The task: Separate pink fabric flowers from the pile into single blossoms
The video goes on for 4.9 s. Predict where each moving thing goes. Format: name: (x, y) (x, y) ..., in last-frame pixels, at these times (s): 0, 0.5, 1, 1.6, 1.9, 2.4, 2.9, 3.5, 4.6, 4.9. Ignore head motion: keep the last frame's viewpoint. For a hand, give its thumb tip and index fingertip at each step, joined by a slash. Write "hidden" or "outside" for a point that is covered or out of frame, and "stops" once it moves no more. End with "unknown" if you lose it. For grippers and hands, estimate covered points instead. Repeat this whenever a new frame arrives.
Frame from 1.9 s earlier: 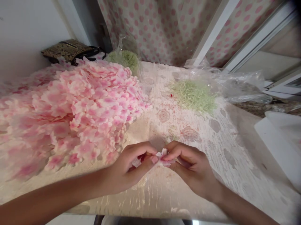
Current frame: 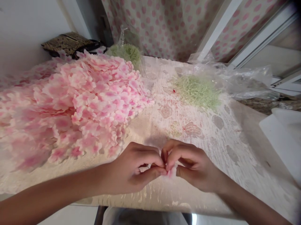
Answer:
pink fabric blossom: (171, 171) (178, 166) (179, 158) hidden hidden hidden hidden hidden hidden hidden
left hand: (163, 170)/(164, 176) (160, 160)/(170, 156) (163, 172)/(165, 165) (156, 160)/(155, 168) (131, 111)/(128, 113) (142, 111)/(139, 115) (151, 132)/(146, 141) (155, 134)/(146, 143) (155, 137)/(150, 144) (154, 137)/(150, 144)
right hand: (168, 172)/(169, 174) (178, 168)/(182, 162) (179, 162)/(178, 156) (182, 124)/(176, 124) (183, 126)/(182, 128) (184, 125)/(180, 126) (176, 132)/(172, 134) (173, 141)/(173, 144) (170, 145)/(166, 143) (170, 145)/(162, 141)

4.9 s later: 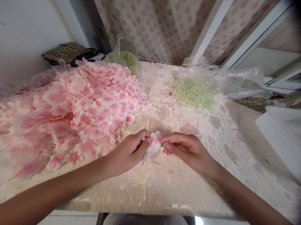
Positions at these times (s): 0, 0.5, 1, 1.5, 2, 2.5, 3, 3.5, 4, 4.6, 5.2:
pink fabric blossom: (155, 140) (157, 142) (161, 141) (161, 141) (164, 145) (160, 144) (160, 149) (166, 153) (165, 154) (167, 157) (167, 164)
left hand: (151, 139)/(148, 147) (152, 141)/(149, 149) (157, 146)/(151, 155) (155, 146)/(149, 155) (156, 152)/(156, 155) (152, 148)/(155, 151) (155, 151)/(155, 157) (157, 160)/(160, 161) (157, 160)/(159, 163) (157, 151)/(153, 160) (156, 165)/(161, 158)
right hand: (167, 146)/(159, 143) (166, 151)/(166, 151) (157, 158)/(160, 159) (158, 156)/(164, 158) (158, 156)/(161, 147) (155, 160)/(160, 162) (166, 158)/(167, 157) (165, 157)/(169, 156) (163, 160)/(158, 149) (168, 163)/(170, 162) (171, 163)/(167, 164)

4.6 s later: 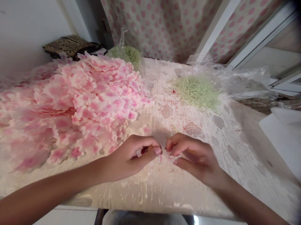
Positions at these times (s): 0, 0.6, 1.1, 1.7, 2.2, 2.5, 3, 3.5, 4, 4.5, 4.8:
pink fabric blossom: (172, 156) (171, 162) (166, 154) (165, 154) (166, 154) (167, 155) (167, 159) (171, 162) (169, 164) (169, 168) (172, 172)
left hand: (161, 149)/(157, 158) (160, 163)/(165, 156) (162, 156)/(158, 161) (163, 155)/(159, 161) (162, 156)/(160, 161) (162, 157)/(162, 160) (162, 164)/(163, 167) (158, 157)/(160, 160) (163, 162)/(163, 163) (160, 164)/(161, 171) (164, 168)/(164, 174)
right hand: (173, 161)/(175, 160) (176, 161)/(172, 162) (169, 157)/(164, 152) (173, 157)/(172, 155) (174, 163)/(173, 161) (173, 161)/(173, 159) (169, 159)/(164, 153) (178, 163)/(172, 164) (175, 163)/(169, 165) (170, 165)/(169, 169) (171, 170)/(174, 172)

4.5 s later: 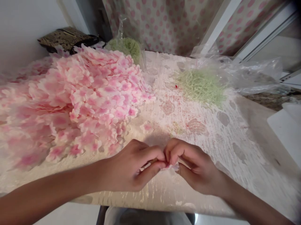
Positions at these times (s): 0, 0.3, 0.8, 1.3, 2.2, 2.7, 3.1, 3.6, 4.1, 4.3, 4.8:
pink fabric blossom: (171, 167) (174, 172) (171, 169) (169, 167) (161, 159) (162, 155) (154, 150) hidden hidden hidden hidden
flat pink fabric petal layer: hidden hidden hidden hidden hidden (129, 149) (119, 143) (131, 160) (123, 190) (119, 204) (125, 184)
pink fabric blossom: hidden hidden hidden hidden hidden hidden hidden hidden (149, 95) (145, 96) (154, 123)
left hand: (161, 164)/(162, 170) (165, 168)/(166, 173) (163, 165)/(161, 172) (160, 166)/(159, 173) (158, 136)/(157, 140) (146, 132)/(143, 139) (140, 127)/(135, 134) (154, 135)/(154, 145) (163, 206)/(160, 224) (161, 212)/outside (145, 135)/(149, 122)
right hand: (172, 164)/(171, 169) (173, 170)/(176, 173) (168, 168)/(170, 167) (166, 166)/(167, 171) (165, 157)/(167, 155) (165, 156)/(169, 156) (165, 158)/(167, 159) (192, 126)/(193, 126) (184, 108)/(181, 109) (151, 104)/(148, 108) (171, 123)/(170, 124)

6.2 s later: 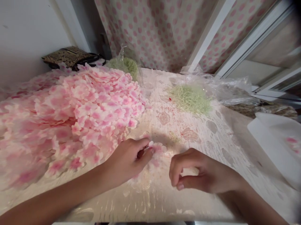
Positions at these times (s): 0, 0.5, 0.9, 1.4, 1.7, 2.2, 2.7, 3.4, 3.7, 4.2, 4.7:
pink fabric blossom: (157, 149) (156, 149) (158, 150) (162, 149) (169, 160) (166, 162) (175, 156) (173, 167) (173, 166) (169, 172) (173, 177)
flat pink fabric petal layer: (156, 163) (157, 172) (157, 172) (157, 172) (157, 172) (157, 172) (157, 172) (156, 185) hidden hidden hidden
left hand: (152, 149)/(143, 158) (155, 155)/(146, 162) (156, 156)/(145, 163) (155, 149)/(157, 150) (154, 157)/(164, 160) (154, 158)/(160, 164) (157, 156)/(166, 150) (166, 171)/(168, 173) (162, 169)/(165, 173) (161, 171)/(162, 177) (163, 177)/(164, 183)
right hand: (175, 186)/(176, 189) (165, 156)/(168, 159) (163, 157)/(165, 158) (174, 155)/(174, 158) (169, 162)/(170, 165) (167, 162)/(169, 166) (175, 157)/(175, 159) (173, 167)/(171, 171) (174, 168)/(173, 171) (169, 174)/(169, 176) (171, 177)/(174, 182)

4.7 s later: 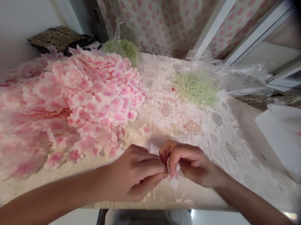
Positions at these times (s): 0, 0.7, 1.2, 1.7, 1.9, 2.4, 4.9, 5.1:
pink fabric blossom: (174, 175) (166, 180) (174, 178) (173, 176) (177, 181) (177, 174) (163, 149) (162, 152)
left hand: (162, 172)/(164, 178) (158, 173)/(161, 180) (165, 176)/(165, 183) (163, 176)/(165, 185) (167, 179)/(165, 187) (168, 177)/(166, 177) (155, 149)/(155, 155) (156, 152)/(155, 159)
right hand: (171, 173)/(175, 179) (167, 183)/(170, 174) (173, 182)/(178, 180) (173, 180)/(176, 178) (176, 188)/(179, 183) (175, 180)/(177, 181) unknown

